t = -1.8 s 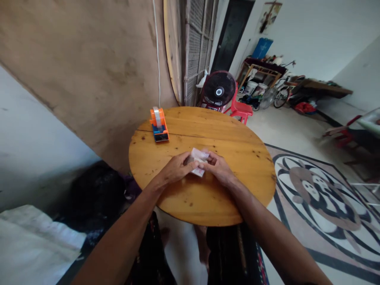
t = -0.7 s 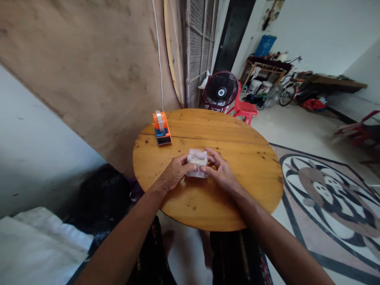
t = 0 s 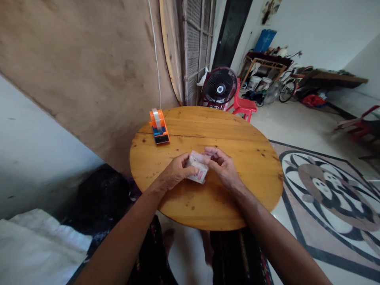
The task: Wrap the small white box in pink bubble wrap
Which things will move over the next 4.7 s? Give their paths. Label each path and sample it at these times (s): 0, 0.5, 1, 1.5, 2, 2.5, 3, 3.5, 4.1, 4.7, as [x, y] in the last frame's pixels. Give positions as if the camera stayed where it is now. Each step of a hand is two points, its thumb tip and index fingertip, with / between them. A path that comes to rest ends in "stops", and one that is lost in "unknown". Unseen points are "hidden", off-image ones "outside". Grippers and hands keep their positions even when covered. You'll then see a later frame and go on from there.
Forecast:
left hand: [201, 170]/[201, 159] [202, 171]/[202, 163] [201, 168]/[201, 161] [197, 165]/[200, 158] [197, 163]/[198, 159] [193, 161]/[196, 155] [193, 160]/[196, 150] [191, 158]/[193, 150] [195, 167]/[194, 147] [195, 168]/[198, 151]
right hand: [206, 159]/[205, 151] [205, 159]/[202, 159] [201, 165]/[197, 164] [202, 165]/[194, 162] [202, 165]/[196, 159] [203, 169]/[202, 154] [195, 175]/[203, 147] [197, 173]/[202, 153] [200, 170]/[203, 151] [202, 169]/[203, 156]

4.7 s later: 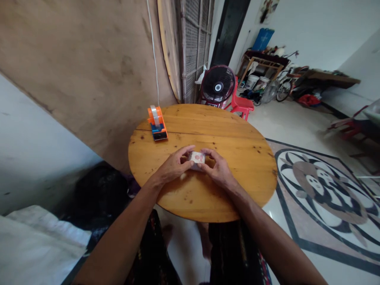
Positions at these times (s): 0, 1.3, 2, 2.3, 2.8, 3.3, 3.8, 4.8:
right hand: [200, 164]/[201, 152] [199, 167]/[201, 147] [201, 170]/[204, 148] [203, 166]/[204, 147] [207, 165]/[203, 153] [206, 165]/[200, 154] [210, 164]/[203, 156] [210, 162]/[203, 156]

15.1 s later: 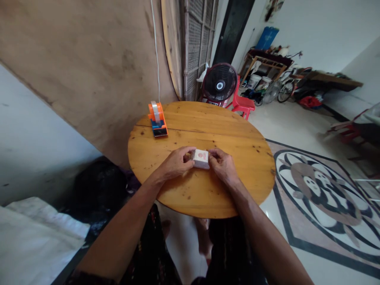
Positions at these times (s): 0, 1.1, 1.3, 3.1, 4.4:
small white box with red print: [201, 158] [202, 161] [203, 161] hidden [206, 151]
pink bubble wrap sheet: [201, 159] [203, 161] [203, 162] [204, 151] [205, 144]
right hand: [210, 157]/[206, 153] [209, 155]/[205, 155] [209, 155]/[205, 155] [214, 127]/[213, 128] [203, 135]/[207, 135]

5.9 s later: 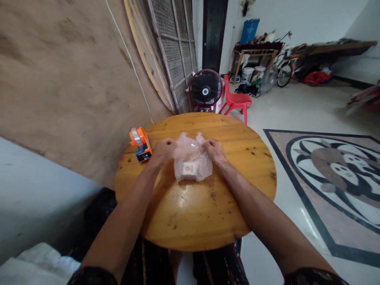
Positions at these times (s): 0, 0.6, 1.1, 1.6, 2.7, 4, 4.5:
pink bubble wrap sheet: [192, 158] [186, 156] [188, 155] [189, 155] [191, 157] [189, 166] [191, 168]
left hand: [177, 149]/[177, 151] [166, 153]/[167, 147] [167, 144]/[167, 146] [162, 143]/[161, 142] [174, 152]/[176, 149] [184, 170]/[190, 154] [190, 167]/[194, 153]
right hand: [205, 143]/[203, 148] [205, 143]/[205, 146] [205, 137]/[207, 143] [207, 138]/[211, 143] [209, 144]/[209, 147] stops

